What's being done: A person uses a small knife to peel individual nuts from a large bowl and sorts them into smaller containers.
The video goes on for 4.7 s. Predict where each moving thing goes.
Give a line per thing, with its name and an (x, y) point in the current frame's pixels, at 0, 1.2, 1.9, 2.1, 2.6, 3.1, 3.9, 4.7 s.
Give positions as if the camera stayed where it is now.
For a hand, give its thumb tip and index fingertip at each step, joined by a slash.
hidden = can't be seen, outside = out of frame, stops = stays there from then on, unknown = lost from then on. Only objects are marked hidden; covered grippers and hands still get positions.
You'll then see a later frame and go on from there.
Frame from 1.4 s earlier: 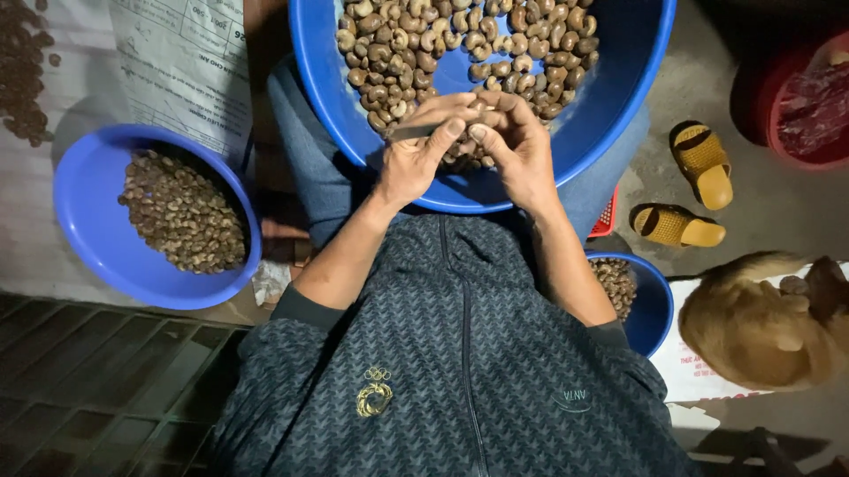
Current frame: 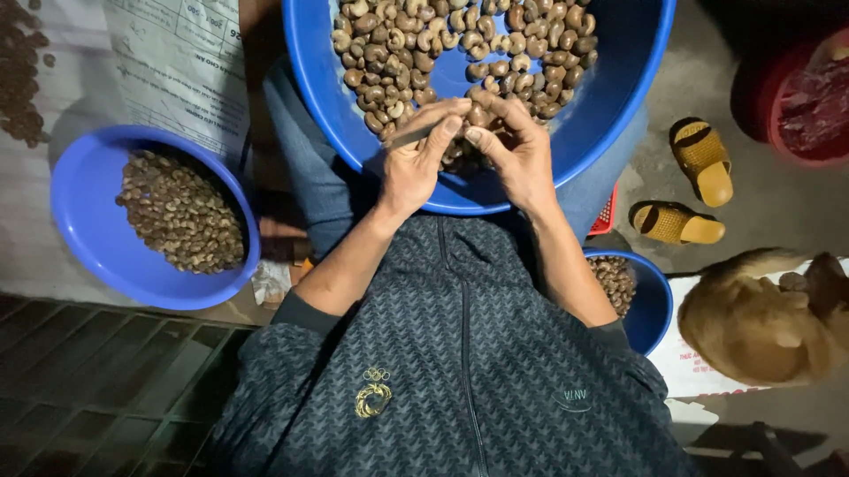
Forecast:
small dark knife: (417, 134) (421, 140) (416, 142) (420, 143) (412, 130) (423, 132) (382, 129) (419, 125)
brown cashew nut: (476, 114) (474, 118) (473, 120) (485, 118) (613, 138) hidden hidden hidden
left hand: (457, 126)/(465, 108) (462, 127)/(472, 109) (458, 125)/(471, 107) (465, 129)/(475, 112) (448, 117)/(464, 104) (457, 121)/(472, 111) (401, 108)/(409, 73) (448, 117)/(459, 94)
right hand: (465, 133)/(475, 95) (477, 124)/(464, 117) (474, 133)/(474, 111) (480, 130)/(483, 108) (606, 145)/(621, 125) (631, 281)/(632, 282) (451, 64)/(445, 39) (485, 100)/(480, 92)

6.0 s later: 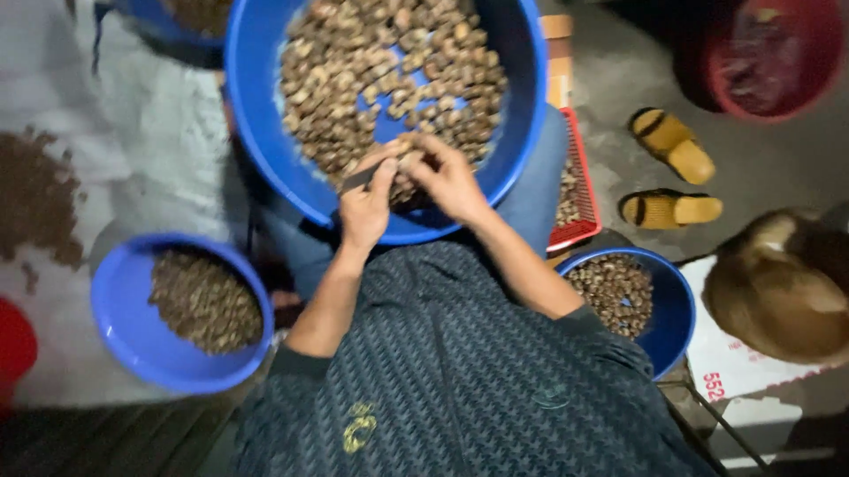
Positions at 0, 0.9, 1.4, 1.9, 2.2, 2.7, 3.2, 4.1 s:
small dark knife: (365, 175) (362, 178) (360, 178) (360, 176) (357, 178) (359, 181) (353, 173) (336, 178)
tan cashew nut: (407, 158) (413, 157) (409, 147) (410, 151) (413, 149) (416, 147) (530, 130) hidden
left hand: (394, 161)/(399, 152) (392, 160)/(398, 148) (391, 162)/(398, 150) (385, 159)/(394, 146) (389, 160)/(398, 146) (387, 162)/(395, 146) (381, 154)/(393, 140) (360, 156)/(369, 141)
right hand: (403, 169)/(402, 145) (416, 160)/(406, 139) (413, 159)/(407, 133) (411, 160)/(408, 140) (417, 157)/(413, 139) (419, 158)/(418, 135) (521, 144)/(536, 119) (626, 135)/(630, 121)

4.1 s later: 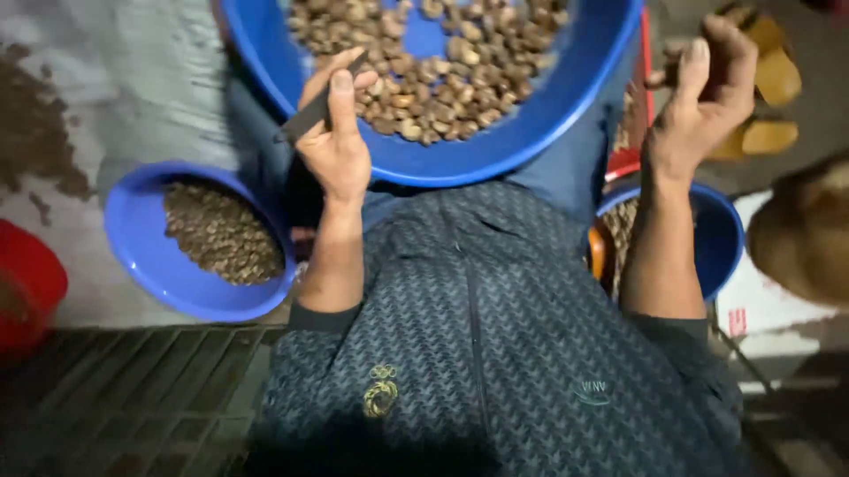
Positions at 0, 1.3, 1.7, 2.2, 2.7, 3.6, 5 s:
small dark knife: (314, 110) (358, 112) (360, 114) (356, 111) (363, 113) (357, 118) (337, 130)
pale cashew nut: hidden (419, 62) (426, 78) (422, 77) (418, 80) (444, 74) hidden
left hand: (344, 80)/(354, 59) (397, 94)/(406, 72) (400, 96)/(409, 74) (395, 92)/(402, 71) (400, 95)/(410, 76) (400, 97)/(405, 80) (365, 98)/(354, 79)
right hand: (699, 47)/(709, 25) (423, 83)/(422, 52) (428, 98)/(433, 72) (422, 98)/(426, 70) (423, 93)/(425, 66) (449, 93)/(445, 61) outside

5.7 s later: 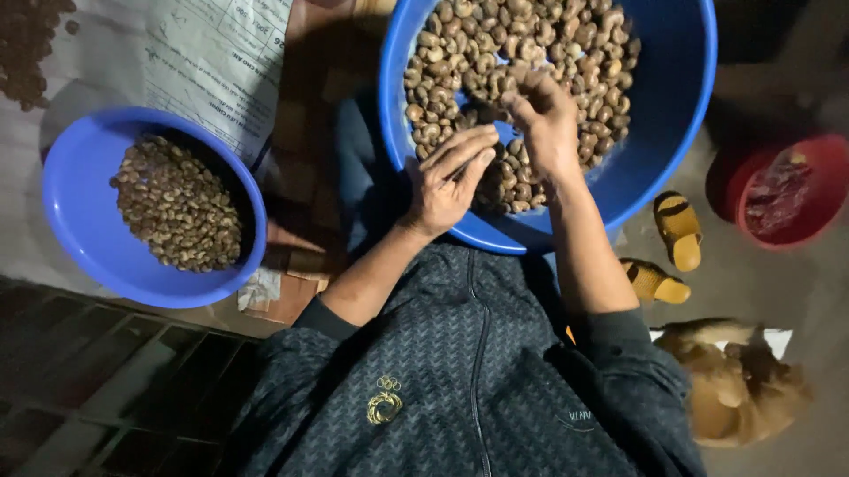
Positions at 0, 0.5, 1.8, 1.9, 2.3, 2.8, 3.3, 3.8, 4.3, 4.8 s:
brown cashew nut: (509, 87) (522, 146) (516, 160) (517, 160) (515, 162) (517, 164) (520, 164) stops
left hand: (490, 153)/(495, 138) (502, 158)/(519, 149) (493, 159)/(511, 153) (492, 158)/(512, 153) (497, 160)/(514, 152) (503, 166)/(515, 159) stops
right hand: (509, 99)/(511, 74) (510, 160)/(519, 134) (506, 171)/(517, 153) (507, 172)/(518, 155) (505, 172)/(514, 155) (498, 174)/(511, 158) (497, 176)/(512, 155) (514, 168)/(523, 143) (503, 170)/(517, 148) (506, 172)/(521, 150)

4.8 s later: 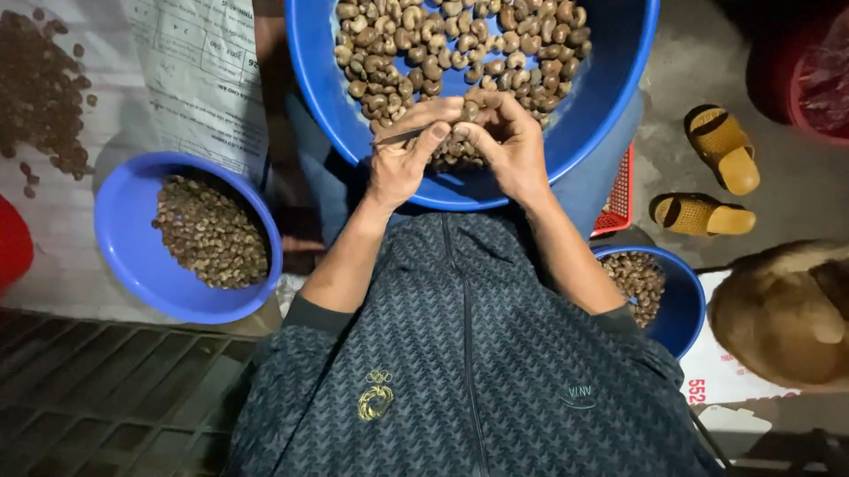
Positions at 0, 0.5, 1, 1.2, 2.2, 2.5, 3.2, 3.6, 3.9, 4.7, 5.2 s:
small dark knife: (405, 135) (407, 135) (403, 123) (399, 123) (361, 136) (362, 135) (362, 133) (382, 132) (394, 132) (398, 137) (391, 128)
brown cashew nut: (468, 111) (473, 117) (670, 186) hidden hidden hidden hidden hidden hidden hidden hidden
brown cashew nut: hidden hidden hidden hidden hidden hidden hidden (455, 93) (461, 104) (457, 116) (451, 120)
left hand: (444, 125)/(457, 112) (444, 122)/(460, 110) (431, 109)/(444, 102) (427, 108)/(439, 97) (393, 114)/(386, 91) (390, 110)/(385, 91) (386, 110)/(393, 93) (412, 112)/(426, 94) (428, 119)/(441, 105) (439, 126)/(450, 113) (427, 117)/(440, 106)
right hand: (460, 128)/(470, 102) (462, 132)/(472, 104) (662, 174)/(681, 173) (638, 231)/(649, 239) outside outside (479, 33)/(475, 18) (463, 91)/(456, 73) (465, 122)/(467, 80) (448, 133)/(462, 101) (442, 137)/(459, 106)

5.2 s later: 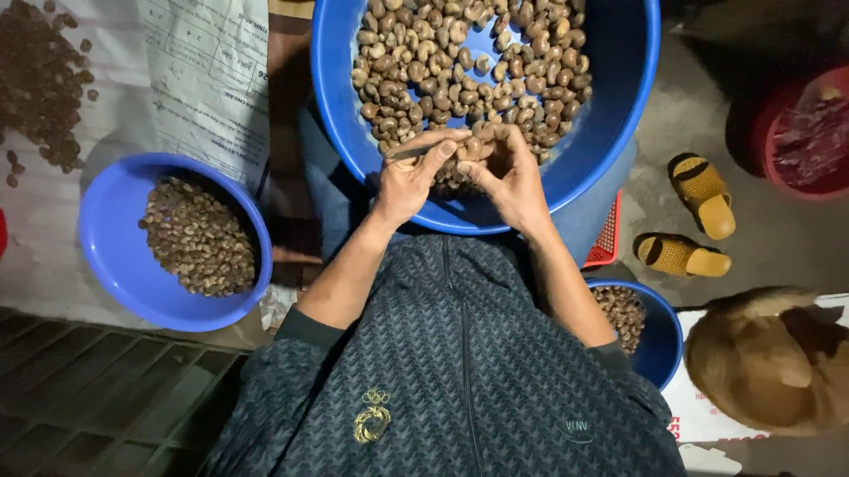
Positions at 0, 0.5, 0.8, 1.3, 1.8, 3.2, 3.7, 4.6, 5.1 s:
brown cashew nut: (470, 150) (474, 145) (472, 150) (476, 144) (653, 202) hidden hidden hidden hidden
right hand: (459, 164)/(478, 136) (464, 158)/(475, 135) (472, 158)/(478, 136) (474, 158)/(483, 128) (644, 202)/(666, 198) unknown

